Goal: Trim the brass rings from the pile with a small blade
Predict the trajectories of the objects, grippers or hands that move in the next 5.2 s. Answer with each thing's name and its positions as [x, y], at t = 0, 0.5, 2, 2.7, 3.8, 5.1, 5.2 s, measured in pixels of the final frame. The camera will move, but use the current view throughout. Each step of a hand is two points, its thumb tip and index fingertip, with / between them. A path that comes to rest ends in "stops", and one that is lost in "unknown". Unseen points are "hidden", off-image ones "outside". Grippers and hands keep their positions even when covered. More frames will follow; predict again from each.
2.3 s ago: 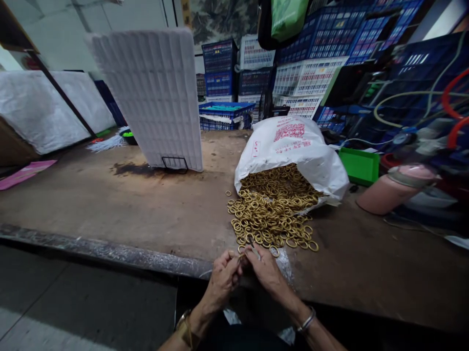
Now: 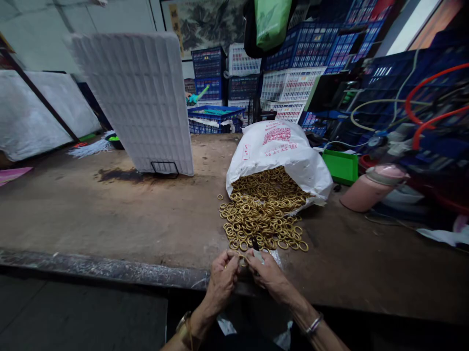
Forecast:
small blade with white handle: [257, 253] [250, 255] [236, 252] [245, 258] [239, 269] [232, 249] [232, 248]
brass ring: [243, 259] [236, 258] [217, 267] hidden hidden hidden hidden
left hand: [240, 253]/[240, 262] [241, 260]/[241, 271] [215, 261]/[220, 260] [232, 261]/[232, 268] [227, 263]/[226, 274] [215, 260]/[217, 268] [215, 259]/[217, 267]
right hand: [245, 253]/[248, 263] [241, 254]/[244, 262] [240, 256]/[239, 253] [237, 257]/[239, 263] [246, 279]/[234, 276] [244, 251]/[236, 247] [245, 251]/[236, 247]

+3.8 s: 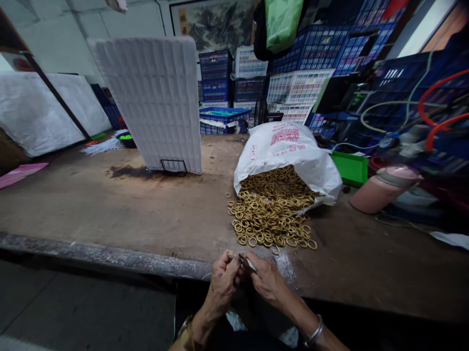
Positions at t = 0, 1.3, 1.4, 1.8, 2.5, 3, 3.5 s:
small blade with white handle: [248, 263] [240, 245] [241, 244] [252, 243] [259, 248] [261, 252] [269, 255]
brass ring: hidden hidden hidden hidden [246, 254] [248, 258] [257, 263]
left hand: [239, 255]/[237, 266] [226, 253]/[228, 260] [226, 252]/[227, 260] [234, 250]/[231, 249] [250, 253]/[250, 262] [252, 255]/[248, 263] [260, 259]/[257, 270]
right hand: [255, 273]/[244, 269] [253, 247]/[244, 243] [254, 247]/[244, 243] [246, 241]/[243, 246] [249, 247]/[248, 255] [252, 250]/[251, 256] [260, 255]/[259, 260]

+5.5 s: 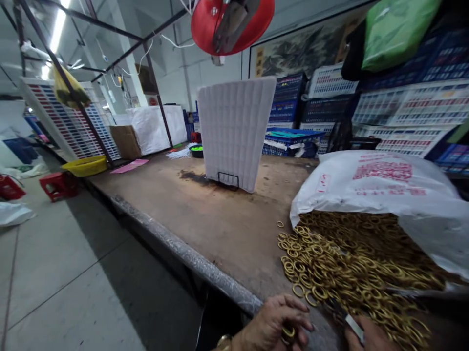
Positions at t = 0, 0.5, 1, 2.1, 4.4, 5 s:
small blade with white handle: hidden [350, 332] [329, 329] [329, 325] [317, 302] [341, 319]
brass ring: hidden hidden [304, 313] [308, 322] hidden hidden
left hand: [304, 321]/[305, 307] [302, 320]/[298, 307] [298, 304]/[298, 311] [308, 320]/[303, 328] outside [321, 321]/[316, 306]

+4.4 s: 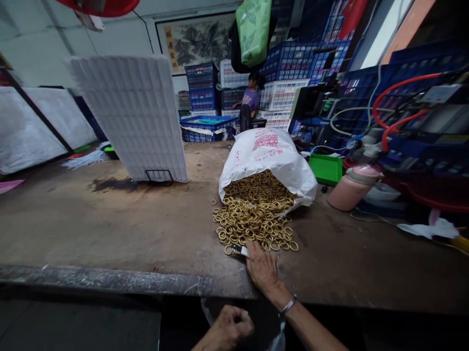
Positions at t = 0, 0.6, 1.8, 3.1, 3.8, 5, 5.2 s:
small blade with white handle: [243, 251] [255, 253] [268, 254] [264, 270] [252, 267] [242, 281] [246, 265]
brass ring: hidden hidden hidden [250, 275] [238, 278] [236, 275] [236, 281]
left hand: [255, 328]/[254, 336] [242, 264]/[240, 254] [249, 272]/[254, 267] [251, 284]/[251, 284] [237, 282]/[242, 284] [236, 274]/[235, 287] [235, 281]/[237, 291]
right hand: [250, 252]/[246, 249] [253, 254]/[252, 259] [259, 251]/[257, 255] [251, 274]/[254, 277] [241, 268]/[245, 279] [253, 289]/[242, 285] [256, 275]/[249, 273]

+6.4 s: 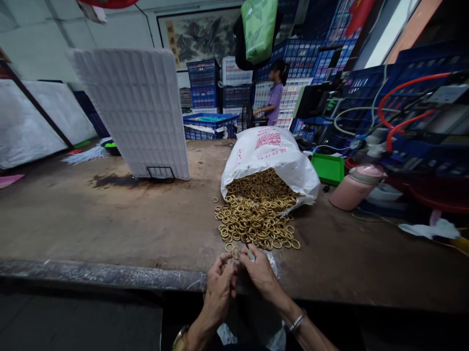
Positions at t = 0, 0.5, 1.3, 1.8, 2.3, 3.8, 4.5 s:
small blade with white handle: [249, 253] [244, 259] [244, 254] [237, 267] [232, 246] [242, 258] [241, 255]
brass ring: [236, 254] [236, 260] [234, 265] [232, 265] [225, 273] hidden hidden
brass ring: [229, 248] [229, 248] [229, 248] [229, 248] hidden [231, 264] [230, 262]
left hand: [234, 259]/[234, 257] [234, 266]/[238, 269] [231, 264]/[234, 278] [230, 261]/[230, 272] [221, 264]/[226, 272] [231, 262]/[230, 279] [228, 265]/[231, 273]
right hand: [239, 252]/[242, 258] [237, 258]/[237, 260] [238, 257]/[239, 269] [246, 277]/[238, 275] [237, 250]/[235, 247] [234, 259]/[234, 268] [232, 255]/[232, 265]

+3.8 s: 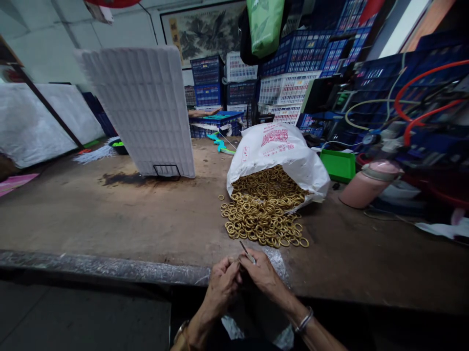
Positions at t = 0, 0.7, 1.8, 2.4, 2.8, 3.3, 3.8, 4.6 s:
small blade with white handle: [249, 255] [248, 252] [240, 260] [236, 238] [228, 234] [242, 244] stops
brass ring: [239, 260] [238, 259] [234, 258] [228, 263] hidden hidden hidden hidden
bunch of brass rings: hidden hidden hidden [222, 284] [217, 275] hidden hidden hidden
left hand: [239, 258]/[238, 275] [236, 262]/[238, 269] [232, 253]/[233, 266] [226, 257]/[231, 268] [218, 253]/[222, 260] [226, 243]/[226, 244] [230, 245]/[232, 250] [231, 243]/[230, 255]
right hand: [241, 256]/[242, 264] [239, 252]/[240, 261] [246, 268]/[240, 267] [241, 242]/[237, 236] [237, 237]/[231, 232] [233, 241]/[235, 250] stops

